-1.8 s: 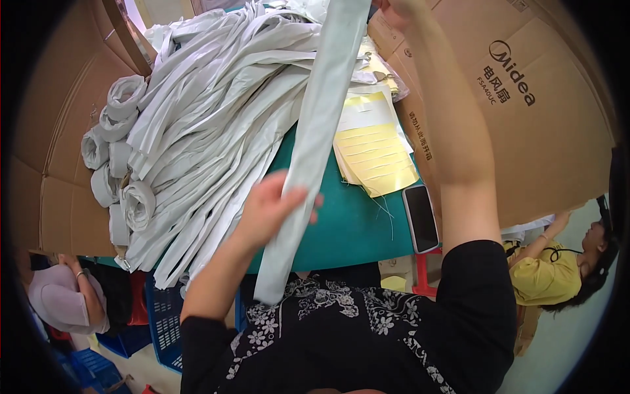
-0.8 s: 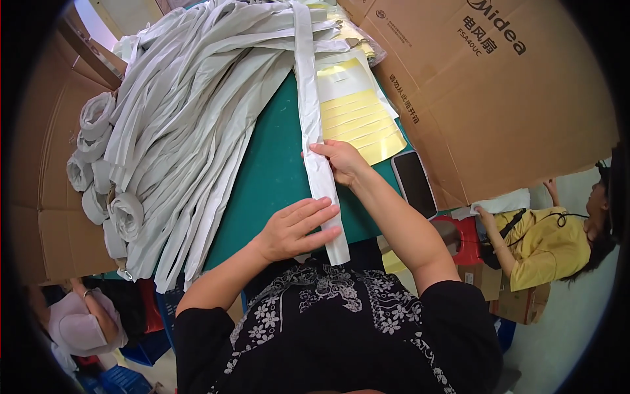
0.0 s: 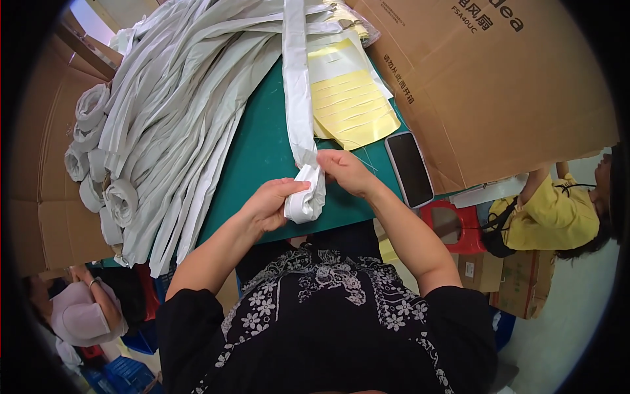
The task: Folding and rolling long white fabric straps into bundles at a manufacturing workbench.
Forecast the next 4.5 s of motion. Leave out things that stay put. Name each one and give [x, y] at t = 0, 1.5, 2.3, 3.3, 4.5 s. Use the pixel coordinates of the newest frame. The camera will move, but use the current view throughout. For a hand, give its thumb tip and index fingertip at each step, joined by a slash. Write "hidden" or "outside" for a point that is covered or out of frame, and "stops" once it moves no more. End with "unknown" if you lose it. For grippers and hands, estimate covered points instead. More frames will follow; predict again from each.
long white fabric strap: [302, 153] [311, 173] [306, 174] [312, 185] [341, 156]
left hand: [307, 181]/[313, 185] [308, 198]/[310, 204] [306, 214]/[308, 207] [309, 223]/[309, 215] [333, 169]/[336, 167]
right hand: [314, 166]/[303, 164] [314, 190]/[304, 174] [316, 196]/[302, 161] [310, 188]/[298, 160] [347, 181]/[352, 166]

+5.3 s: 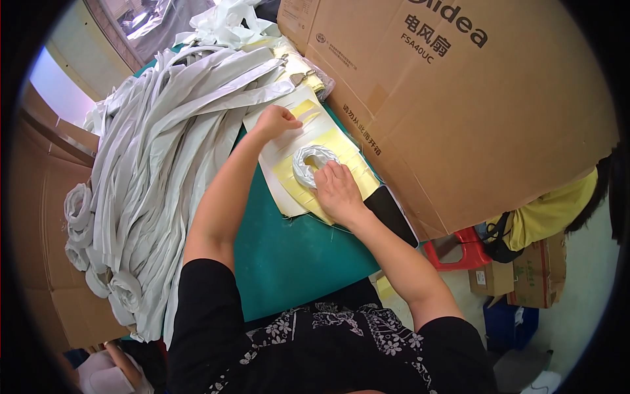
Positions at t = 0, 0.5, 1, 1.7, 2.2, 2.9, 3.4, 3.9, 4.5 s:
long white fabric strap: [314, 164] [313, 164] [314, 163] [306, 168] [272, 245] [281, 251] [261, 259] [254, 268] [274, 248]
white adhesive label strip: [306, 117] [287, 126] [292, 133] [270, 212] [251, 296] [251, 285] hidden hidden [278, 278]
left hand: [297, 126]/[289, 124] [279, 124]/[280, 121] [282, 139]/[280, 133] [185, 174]/[190, 179] [275, 267]/[266, 277] [268, 271]/[253, 272] [278, 289]/[273, 268] [266, 305]/[262, 255] [257, 286]/[240, 275]
right hand: [313, 190]/[320, 177] [312, 188]/[319, 172] [313, 188]/[319, 172] [314, 189]/[317, 179] [289, 274]/[287, 253] [289, 278]/[290, 265] [280, 294]/[282, 278] [268, 311]/[276, 284] [287, 278]/[291, 266]

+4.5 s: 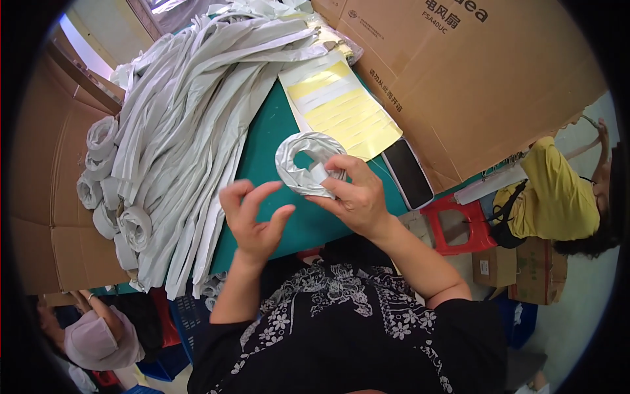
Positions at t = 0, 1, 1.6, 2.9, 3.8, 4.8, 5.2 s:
long white fabric strap: [309, 164] [304, 197] [301, 209] [302, 218] [154, 247] [135, 223] [94, 265]
rolled white strap: [135, 228] [135, 228] [135, 228] [135, 228] [135, 228] [135, 243] [103, 294]
stack of rolled white straps: [101, 144] [101, 144] [101, 144] [101, 144] [101, 144] [98, 144] [188, 123]
white adhesive label strip: [319, 173] [306, 175] [300, 217] [311, 210] hidden hidden hidden
left hand: [288, 200]/[274, 185] [305, 204]/[308, 181] [296, 212]/[311, 205] [293, 211]/[303, 202] [185, 245]/[171, 239] [151, 226]/[140, 228] [104, 283]/[98, 275]
right hand: [317, 199]/[324, 183] [315, 203]/[317, 196] [313, 213]/[316, 216] [309, 192]/[301, 206] [195, 215]/[185, 206] [101, 171]/[105, 148] [198, 152]/[196, 129]

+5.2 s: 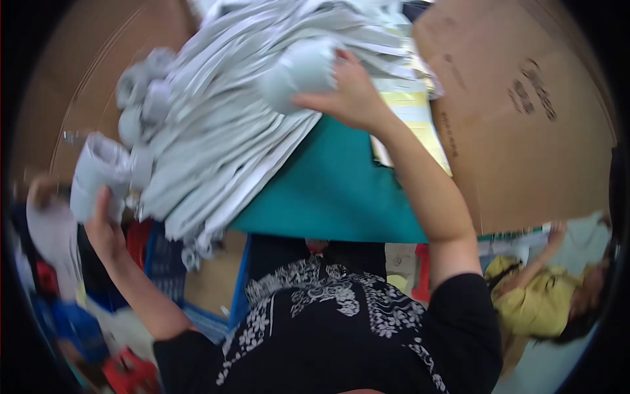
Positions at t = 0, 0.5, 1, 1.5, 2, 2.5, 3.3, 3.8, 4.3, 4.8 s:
long white fabric strap: [102, 165] [169, 330] [205, 289] [204, 273] [203, 266] stops
stack of rolled white straps: [300, 75] [300, 165] [179, 194] [226, 150] [221, 151] [212, 166] [207, 291] [210, 284] [237, 244] [241, 238]
left hand: [105, 190]/[100, 178] [171, 324]/[163, 319] [216, 284]/[214, 288] [213, 271]/[209, 273] [207, 272]/[209, 276] [213, 277]/[223, 274] [211, 305]/[209, 271] [212, 291]/[211, 279] [242, 245]/[241, 242] [247, 232]/[251, 231]
right hand: [294, 106]/[298, 85] [311, 180]/[300, 162] [205, 201]/[193, 189] [272, 171]/[245, 153] [272, 177]/[245, 156] [256, 189]/[234, 169] [238, 292]/[236, 285] [209, 280]/[190, 280] [263, 238]/[235, 220] [285, 233]/[266, 214]

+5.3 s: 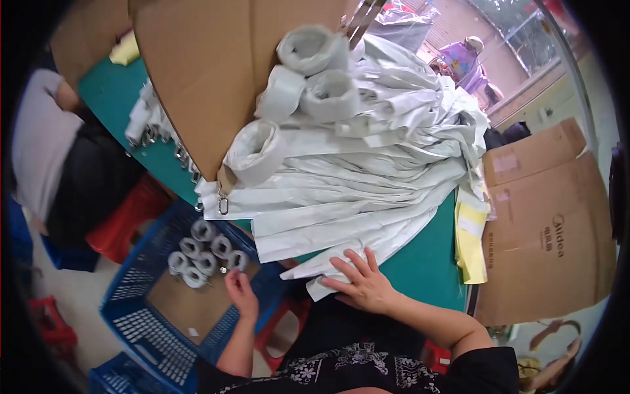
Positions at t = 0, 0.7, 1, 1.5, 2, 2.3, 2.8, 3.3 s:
rolled white straps: [282, 94] [276, 86] [270, 149] [253, 148] [191, 313] [236, 306] [224, 287] [227, 290]
rolled white straps: [330, 96] [354, 61] [297, 59] [329, 51] [330, 235] [384, 218] [418, 219] [405, 218]
left hand: [240, 275]/[237, 270] [294, 112]/[268, 95] [273, 176]/[268, 157] [260, 179]/[245, 168] [204, 314]/[198, 315] [242, 311]/[242, 311] [237, 292]/[231, 288] [226, 295]/[231, 296]
right hand: [340, 300]/[325, 282] [390, 84]/[379, 77] [323, 73]/[308, 62] [343, 51]/[344, 35] [349, 226]/[349, 216] [396, 214]/[394, 195] [406, 185]/[397, 185] [396, 187]/[384, 188]

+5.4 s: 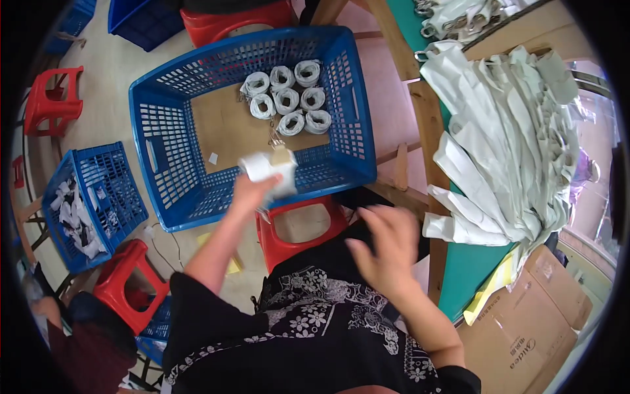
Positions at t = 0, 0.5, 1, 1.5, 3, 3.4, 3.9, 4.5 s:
rolled white straps: [269, 174] [241, 145] [262, 136] [266, 129] stops
rolled white straps: [556, 79] hidden hidden hidden hidden [290, 103] [314, 156] [306, 160]
left hand: [279, 178]/[273, 168] [248, 146]/[246, 149] [274, 142]/[267, 135] [315, 152]/[310, 141] unknown
right hand: [356, 241]/[368, 214] [433, 204]/[449, 168] [435, 218]/[454, 182] [401, 196]/[419, 150] [498, 242]/[498, 241] [467, 177]/[486, 150] [444, 179]/[468, 135] [459, 223]/[494, 182]

